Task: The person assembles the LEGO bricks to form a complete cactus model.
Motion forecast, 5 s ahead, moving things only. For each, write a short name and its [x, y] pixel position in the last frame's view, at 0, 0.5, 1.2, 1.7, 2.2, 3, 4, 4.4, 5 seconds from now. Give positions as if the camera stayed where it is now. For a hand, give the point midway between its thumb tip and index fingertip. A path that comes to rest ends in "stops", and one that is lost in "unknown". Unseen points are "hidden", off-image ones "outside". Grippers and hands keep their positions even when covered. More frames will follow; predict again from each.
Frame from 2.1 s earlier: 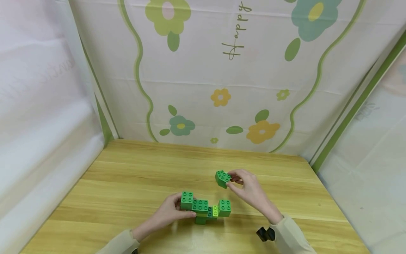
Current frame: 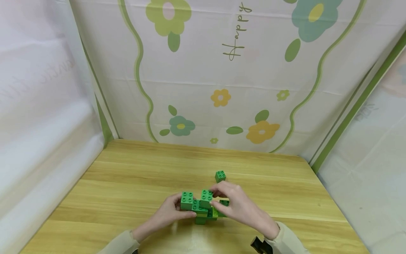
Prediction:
right hand: [209, 200] [206, 202] [201, 202] [201, 204] [202, 204] [210, 190] [223, 180] [223, 178] [222, 177]

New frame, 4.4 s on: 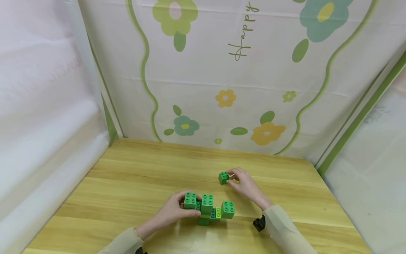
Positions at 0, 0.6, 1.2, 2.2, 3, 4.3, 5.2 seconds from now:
green square LEGO brick: [224, 178] [223, 179] [223, 181] [220, 181] [216, 184] [210, 193] [208, 196]
right hand: [227, 179] [226, 178] [225, 182] [222, 182] [218, 185] [211, 194] [209, 197]

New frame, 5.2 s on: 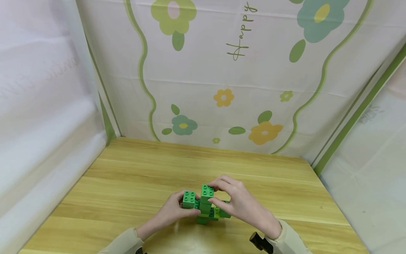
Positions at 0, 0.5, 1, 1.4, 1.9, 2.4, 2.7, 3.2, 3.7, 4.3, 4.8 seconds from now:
green LEGO cactus model: [204, 214] [204, 215] [204, 214] [204, 215] [204, 214] [204, 214] [204, 214] [205, 211] [205, 206] [206, 201] [206, 201]
green square LEGO brick: [206, 206] [206, 207] [206, 207] [206, 207] [206, 205] [206, 205] [206, 205] [206, 201] [207, 194] [208, 185] [207, 186]
green square LEGO brick: [207, 194] [207, 195] [207, 195] [207, 195] [207, 194] [207, 194] [207, 195] [207, 189] [208, 181] [209, 173] [208, 175]
left hand: [199, 208] [199, 208] [199, 208] [199, 208] [199, 208] [194, 207] [192, 207] [193, 203] [194, 197] [196, 191] [196, 193]
right hand: [207, 195] [208, 198] [207, 198] [207, 197] [213, 195] [226, 208] [228, 210] [229, 207] [228, 200] [227, 192] [226, 195]

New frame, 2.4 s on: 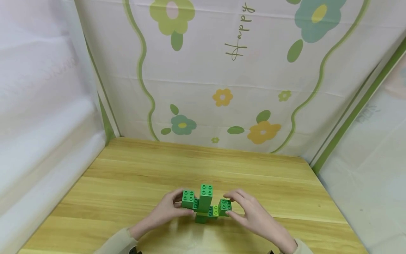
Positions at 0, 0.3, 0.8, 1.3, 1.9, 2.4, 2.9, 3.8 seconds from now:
green LEGO cactus model: [203, 212] [203, 213] [204, 210] [204, 205] [205, 200] stops
green square LEGO brick: [205, 204] [205, 204] [205, 200] [206, 193] [207, 184] stops
green square LEGO brick: [206, 193] [206, 193] [206, 188] [207, 180] [208, 172] [207, 174] stops
left hand: [193, 206] [191, 206] [192, 202] [193, 196] [195, 190] [195, 193] [194, 193] [192, 191]
right hand: [225, 206] [227, 209] [227, 206] [227, 199] [226, 191] [224, 194] [224, 197] [220, 200]

